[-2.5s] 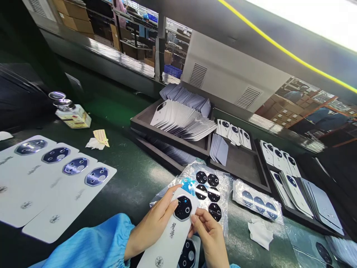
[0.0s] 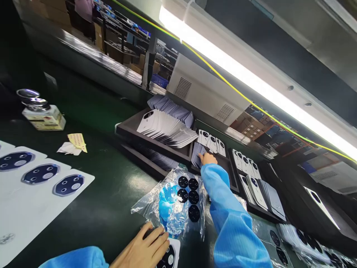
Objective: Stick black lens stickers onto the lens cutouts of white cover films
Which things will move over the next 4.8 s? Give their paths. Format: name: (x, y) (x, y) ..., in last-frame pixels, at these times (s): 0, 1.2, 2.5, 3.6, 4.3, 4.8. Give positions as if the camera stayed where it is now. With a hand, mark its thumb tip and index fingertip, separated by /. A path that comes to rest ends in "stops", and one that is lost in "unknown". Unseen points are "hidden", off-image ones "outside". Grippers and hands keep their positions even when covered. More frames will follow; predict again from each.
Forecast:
white cover film: (169, 258) (164, 237) (161, 237) (159, 240) (157, 243) (157, 243)
black lens sticker: (194, 214) (193, 214) (193, 211) (190, 218) (166, 222) (166, 220)
left hand: outside/(175, 245) (172, 207)/(169, 214) (169, 207)/(165, 211) (167, 212)/(165, 213) (166, 215)/(160, 216) (167, 213)/(160, 216)

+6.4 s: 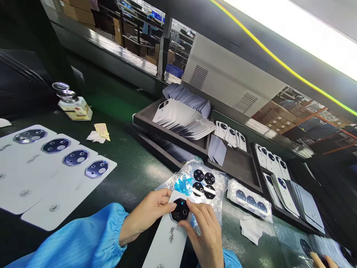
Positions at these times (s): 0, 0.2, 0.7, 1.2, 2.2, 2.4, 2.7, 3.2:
white cover film: (170, 234) (170, 234) (170, 233) (163, 236) (162, 240) (166, 241) (168, 240) (168, 238)
black lens sticker: (180, 210) (179, 210) (180, 208) (174, 209) (171, 218) (174, 220) (179, 212) (180, 213)
left hand: (182, 201)/(179, 203) (183, 200)/(180, 203) (182, 209)/(181, 199) (173, 220)/(177, 192) (176, 199)/(172, 206) (180, 205)/(172, 207) (179, 224)/(179, 204) (186, 205)/(182, 210)
right hand: (183, 219)/(185, 199) (187, 216)/(187, 199) (190, 223)/(189, 213) (179, 230)/(179, 217) (180, 210)/(175, 213) (183, 208)/(179, 215) (188, 205)/(185, 216) (189, 205)/(185, 216)

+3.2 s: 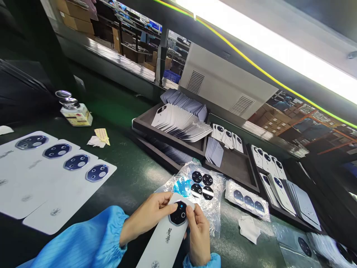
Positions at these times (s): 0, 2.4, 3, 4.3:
white cover film: (73, 195) (73, 195) (80, 211) outside
white cover film: (49, 182) (49, 182) (49, 197) outside
white cover film: (31, 166) (28, 171) (27, 186) (44, 252)
white cover film: (11, 152) outside outside hidden
left hand: (184, 204)/(180, 209) outside/(14, 162) outside/(8, 183) outside
right hand: (187, 205)/(184, 216) (76, 239)/(85, 210) outside outside

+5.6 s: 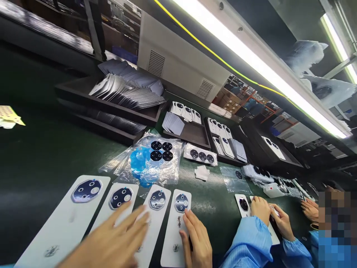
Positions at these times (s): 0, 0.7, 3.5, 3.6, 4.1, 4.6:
white cover film: (177, 226) (185, 205) (159, 190) stops
white cover film: (68, 222) (68, 222) (61, 217) (60, 217) (61, 214) (60, 217)
right hand: (180, 234)/(180, 216) (268, 199)/(257, 193) (70, 225)/(62, 234) (60, 226)/(57, 229) (60, 225)/(61, 227) (63, 226)/(59, 228)

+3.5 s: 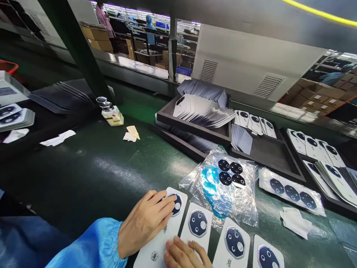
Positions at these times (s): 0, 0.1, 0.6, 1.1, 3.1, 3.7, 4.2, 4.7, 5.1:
white cover film: (231, 252) (231, 252) (231, 252) (231, 252) (231, 252) (231, 252) (231, 252) (231, 252) outside
white cover film: (195, 238) (195, 238) (195, 238) (195, 238) (193, 253) (190, 257) (191, 259) (196, 238) (196, 238)
white cover film: (162, 232) (161, 231) (162, 229) (161, 232) (165, 221) stops
left hand: (172, 206)/(179, 206) (172, 205)/(178, 208) (171, 190)/(175, 198) (177, 189)/(180, 197) (199, 227)/(205, 230) (197, 207)/(207, 219) (201, 232)/(204, 240) unknown
right hand: (177, 261)/(165, 255) (171, 259)/(162, 248) (169, 253)/(163, 246) (170, 255)/(163, 247) unknown

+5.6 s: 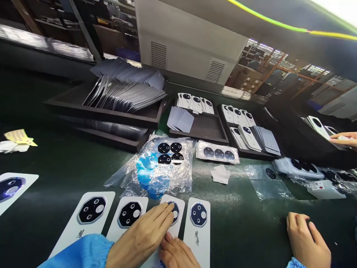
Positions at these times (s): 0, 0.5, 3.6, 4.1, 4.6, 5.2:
white cover film: (198, 234) (198, 234) (191, 238) (191, 239) (194, 248) (196, 248)
white cover film: (163, 234) (161, 240) (164, 257) stops
blue protective film pieces: (162, 264) outside (195, 260) (195, 261) (190, 264) outside
left hand: (154, 222)/(175, 216) (168, 199)/(175, 206) (197, 207)/(205, 214) (197, 201)/(207, 208) (202, 224)/(205, 237) (169, 251)/(174, 265)
right hand: (314, 221)/(286, 220) (316, 229)/(274, 218) (334, 211)/(329, 209) (326, 214)/(328, 210) unknown

